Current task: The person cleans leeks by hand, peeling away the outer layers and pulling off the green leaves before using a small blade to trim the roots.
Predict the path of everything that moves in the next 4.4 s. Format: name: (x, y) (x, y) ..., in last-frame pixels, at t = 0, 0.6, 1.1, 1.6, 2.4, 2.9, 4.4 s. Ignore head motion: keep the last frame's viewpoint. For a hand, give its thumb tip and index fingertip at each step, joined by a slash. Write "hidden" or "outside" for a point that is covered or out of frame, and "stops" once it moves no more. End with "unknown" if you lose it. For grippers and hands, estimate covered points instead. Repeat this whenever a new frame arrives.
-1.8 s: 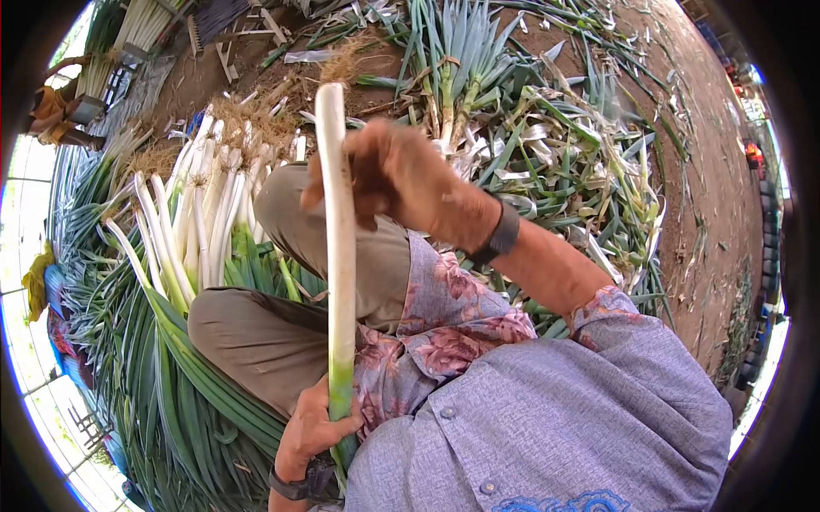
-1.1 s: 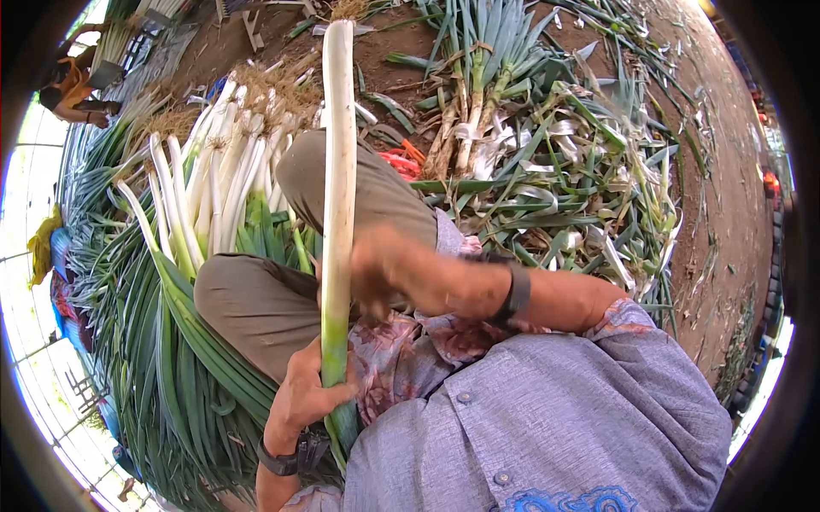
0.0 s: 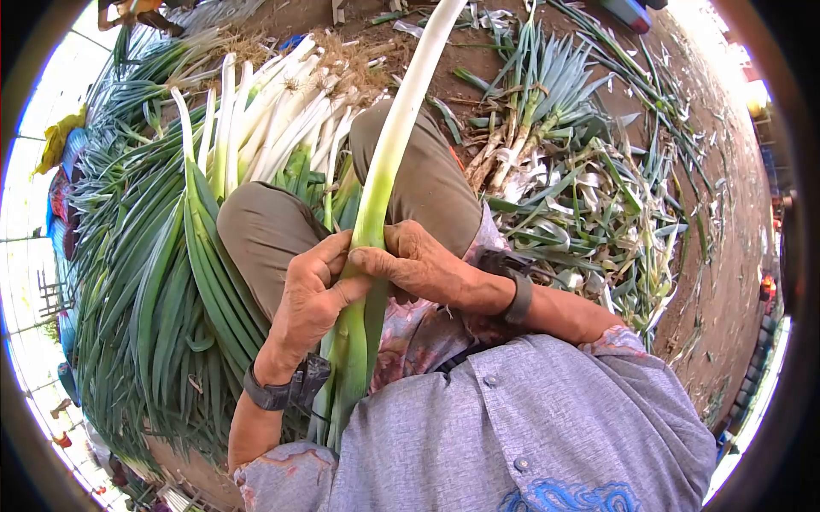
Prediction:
long white leek with green leaves: (372, 215) (313, 205) (370, 167) (369, 184) (396, 175) (419, 185) (427, 196)
left hand: (374, 284)/(373, 241) (324, 263)/(341, 230) (386, 276)/(398, 246) (374, 307)/(407, 226) (402, 285)/(416, 240) (409, 295)/(424, 258) (422, 293)/(427, 256)
right hand: (358, 251)/(367, 275) (698, 140)/(710, 156) (359, 199)/(396, 187) (535, 145)/(538, 148) (403, 241)/(394, 202) (419, 248)/(408, 224) (431, 209)/(426, 206)

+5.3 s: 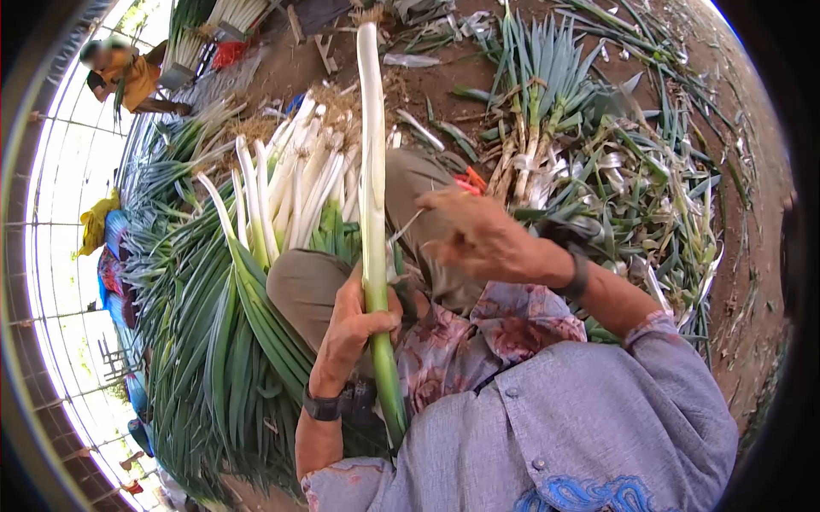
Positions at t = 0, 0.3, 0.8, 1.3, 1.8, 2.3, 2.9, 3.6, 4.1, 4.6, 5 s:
long white leek with green leaves: (374, 256) (363, 263) (360, 254) (383, 245) (305, 271) (339, 285) (366, 264) (415, 269) (414, 259) (410, 258) (404, 294)
left hand: (395, 317)/(394, 266) (388, 323)/(376, 250) (388, 319)/(374, 250) (406, 328)/(382, 257) (326, 334)/(326, 261) (358, 347)/(353, 263) (389, 343)/(377, 259) (422, 355)/(420, 289) (421, 289)/(403, 231) (415, 284)/(405, 239) (401, 353)/(384, 310)
right hand: (435, 248)/(433, 206) (389, 289)/(381, 265) (417, 219)/(429, 226) (415, 212)/(421, 215) (534, 163)/(544, 167) (360, 304)/(370, 307) (505, 137)/(509, 135) (437, 209)/(435, 193) (466, 123)/(468, 119) (582, 90)/(580, 91) (487, 162)/(495, 156)

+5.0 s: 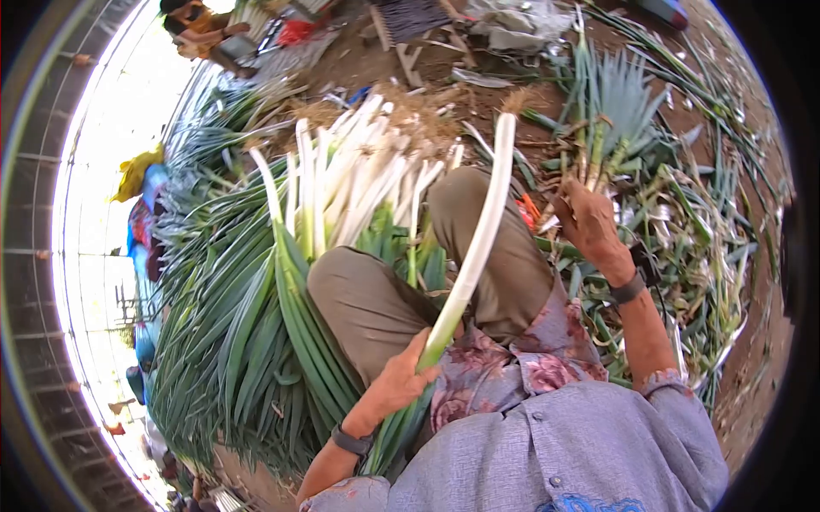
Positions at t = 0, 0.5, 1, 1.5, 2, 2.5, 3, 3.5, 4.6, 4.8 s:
long white leek with green leaves: (451, 314) (261, 274) (291, 227) (293, 251) stops
thick leek with a withered leaf: (596, 160) (596, 160) (596, 160) (596, 162) (592, 154) (592, 136) (530, 236) (619, 237) (658, 357) (683, 327)
left hand: (437, 372)/(429, 326) (272, 315)/(251, 280) (296, 260)/(279, 240) (374, 279)/(369, 250) (378, 281)/(369, 253) (460, 308)/(453, 264) (542, 356)/(562, 327) (529, 363)/(543, 323) (597, 309)/(643, 291) (642, 277)/(667, 251)
right hand: (559, 200)/(567, 196) (584, 234)/(593, 234) (603, 262)/(609, 262) (570, 233)/(573, 230) (578, 218)/(584, 208) (647, 232)/(640, 228) (569, 286)/(575, 256) (679, 250)/(670, 240) (684, 459)/(692, 445) (713, 436)/(745, 390)

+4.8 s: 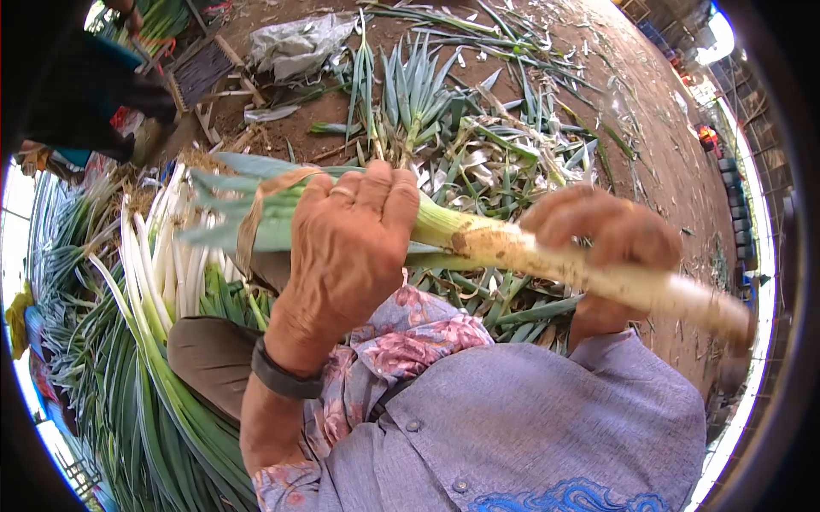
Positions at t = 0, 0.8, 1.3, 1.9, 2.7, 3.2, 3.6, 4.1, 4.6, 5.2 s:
thick leek with a withered leaf: (455, 233) (125, 163) (134, 268) (227, 279) (224, 321) (214, 340) (233, 340) (254, 345) (262, 333) (283, 316)
left hand: (389, 215)/(400, 177) (82, 222)/(74, 178) (138, 324)/(138, 323) (242, 316)/(226, 290) (263, 343)/(260, 311) (248, 349)/(243, 345) (265, 352)/(248, 345) (294, 363)/(279, 348) (305, 356)/(296, 337) (301, 344)/(286, 332)
right hand: (581, 311)/(580, 243) (540, 190)/(535, 199) (415, 193)/(416, 196) (222, 294)/(237, 294) (254, 330)/(267, 343) (508, 93)/(494, 93) (434, 150)/(438, 131) (281, 353)/(252, 329) (296, 340)/(268, 323) (306, 275)/(297, 266)

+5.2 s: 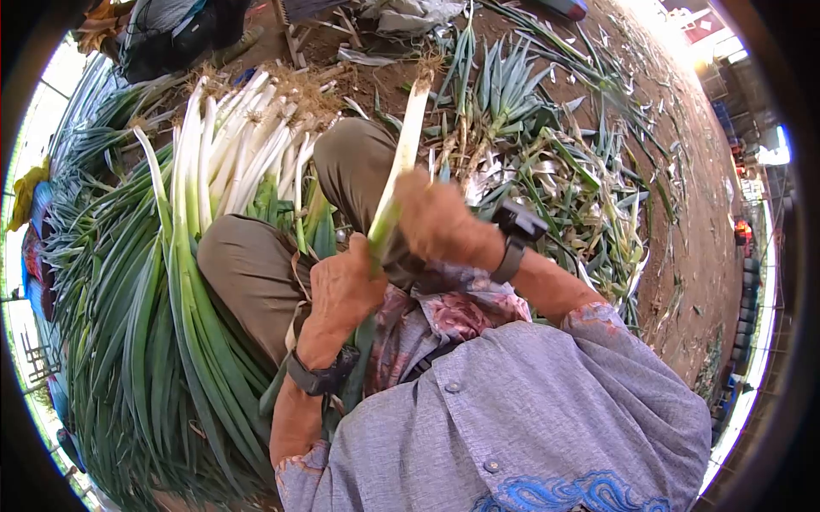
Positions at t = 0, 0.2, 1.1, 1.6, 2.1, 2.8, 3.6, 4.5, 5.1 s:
thick leek with a withered leaf: (382, 230) (374, 245) (391, 254) (373, 264) (416, 253) (417, 257) (417, 276) (358, 324) (344, 265)
left hand: (374, 271)/(361, 254) (376, 273)/(360, 260) (390, 298)/(372, 276) (381, 298)/(369, 279) (378, 307)/(367, 278) (379, 313)/(373, 294) (383, 312)/(371, 292) (375, 364)/(392, 322) (354, 313)/(371, 293)
right hand: (415, 200)/(411, 187) (541, 100)/(529, 102) (447, 142)/(446, 179) (620, 98)/(609, 102) (499, 83)/(485, 78) (498, 98)/(486, 85) (506, 91)/(498, 94) (462, 103)/(416, 100) (410, 100)/(392, 103)

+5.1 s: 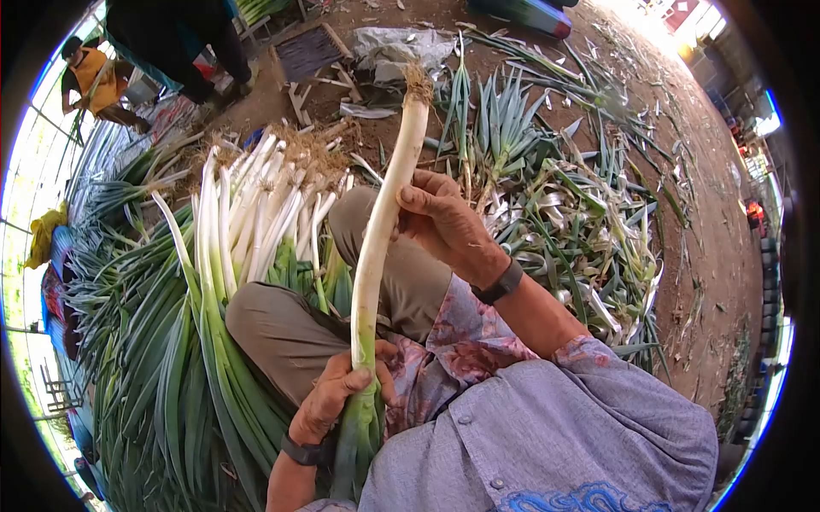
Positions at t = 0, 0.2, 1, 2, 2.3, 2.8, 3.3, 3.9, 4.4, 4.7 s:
thick leek with a withered leaf: (364, 335) (365, 339) (366, 307) (352, 311) (378, 331) (377, 337) (394, 337) (400, 326) (407, 324) (394, 346)
left hand: (375, 374)/(390, 351) (375, 372)/(395, 355) (384, 335)/(368, 285) (379, 353)/(367, 284) (406, 385)/(387, 319) (398, 386)/(384, 332) (392, 374)/(373, 328) (389, 369)/(369, 323) (386, 366)/(371, 322) (393, 372)/(381, 326)
right hand: (406, 186)/(391, 185) (401, 186)/(393, 196) (363, 314)/(378, 305) (489, 196)/(501, 173) (445, 133)/(441, 134) (521, 162)/(537, 162) (440, 223)/(430, 206) (433, 260)/(432, 271) (446, 257)/(437, 267) (461, 240)/(458, 246)

